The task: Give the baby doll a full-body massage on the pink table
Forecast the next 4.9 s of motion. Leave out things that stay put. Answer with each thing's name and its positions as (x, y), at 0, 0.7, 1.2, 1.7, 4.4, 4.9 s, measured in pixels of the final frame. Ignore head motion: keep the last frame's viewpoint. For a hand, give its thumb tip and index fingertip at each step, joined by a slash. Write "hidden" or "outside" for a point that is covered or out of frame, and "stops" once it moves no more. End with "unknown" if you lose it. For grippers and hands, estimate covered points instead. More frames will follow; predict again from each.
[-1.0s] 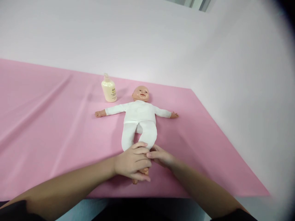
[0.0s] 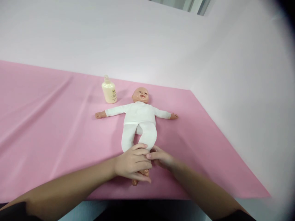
left hand: (152, 184)/(150, 169) (149, 182)/(153, 168) (150, 182)/(156, 164) (152, 181)/(158, 163) (149, 170)/(157, 163) (149, 170)/(157, 163)
right hand: (145, 157)/(137, 150) (146, 156)/(137, 150) (149, 151)/(139, 152) (148, 147)/(137, 152) unknown

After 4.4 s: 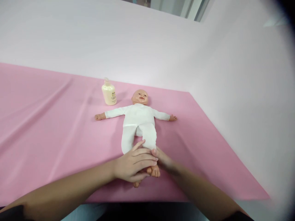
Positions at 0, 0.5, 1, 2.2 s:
left hand: (148, 172)/(157, 164) (148, 172)/(157, 164) (149, 173)/(156, 165) (137, 133)/(139, 124)

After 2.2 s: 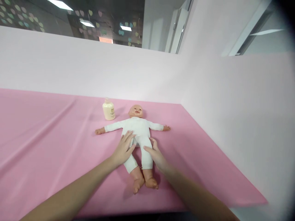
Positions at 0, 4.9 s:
right hand: (145, 147)/(148, 138) (145, 151)/(142, 140)

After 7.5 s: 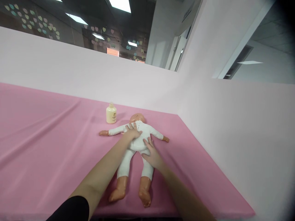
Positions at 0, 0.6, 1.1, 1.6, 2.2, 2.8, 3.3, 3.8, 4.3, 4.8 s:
right hand: (144, 154)/(144, 139) (146, 157)/(142, 140) (146, 154)/(141, 141) (141, 141)/(144, 134) (140, 133)/(141, 126) (135, 142)/(131, 144) (140, 135)/(144, 144) (144, 134)/(144, 127) (142, 133)/(143, 125) (139, 136)/(137, 128)

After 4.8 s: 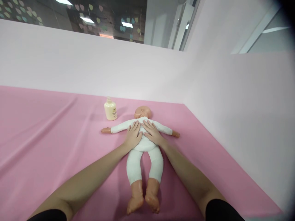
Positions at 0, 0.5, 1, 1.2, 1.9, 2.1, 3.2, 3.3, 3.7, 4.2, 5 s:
left hand: (141, 132)/(141, 123) (140, 131)/(141, 124) (140, 131)/(141, 123) (140, 131)/(141, 123) (145, 138)/(149, 140) (145, 138)/(149, 140) (145, 136)/(146, 140) (145, 136)/(147, 140) (143, 135)/(146, 138) (143, 134)/(146, 136) (141, 132)/(145, 130)
right hand: (144, 133)/(141, 123) (146, 131)/(142, 135) (145, 134)/(150, 142) (145, 135)/(151, 142) (144, 130)/(146, 120) (144, 129)/(144, 120) (145, 130)/(139, 128) (145, 130)/(140, 128) (146, 130)/(142, 130) (146, 131)/(144, 135) (141, 139)/(139, 144)

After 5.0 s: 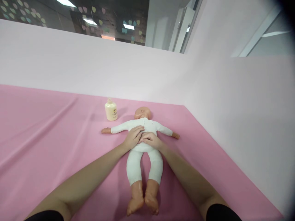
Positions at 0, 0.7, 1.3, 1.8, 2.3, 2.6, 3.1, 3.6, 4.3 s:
left hand: (141, 133)/(145, 131) (141, 132)/(140, 123) (139, 132)/(139, 123) (140, 133)/(139, 123) (137, 130)/(138, 123) (135, 129)/(135, 122) (128, 127)/(127, 124) (134, 128)/(132, 123) (140, 138)/(142, 128)
right hand: (141, 140)/(139, 145) (143, 135)/(145, 144) (141, 136)/(141, 138) (143, 134)/(141, 125) (146, 130)/(148, 121) (151, 128)/(153, 122) (158, 127)/(159, 125) (152, 128)/(151, 122) (143, 136)/(141, 127)

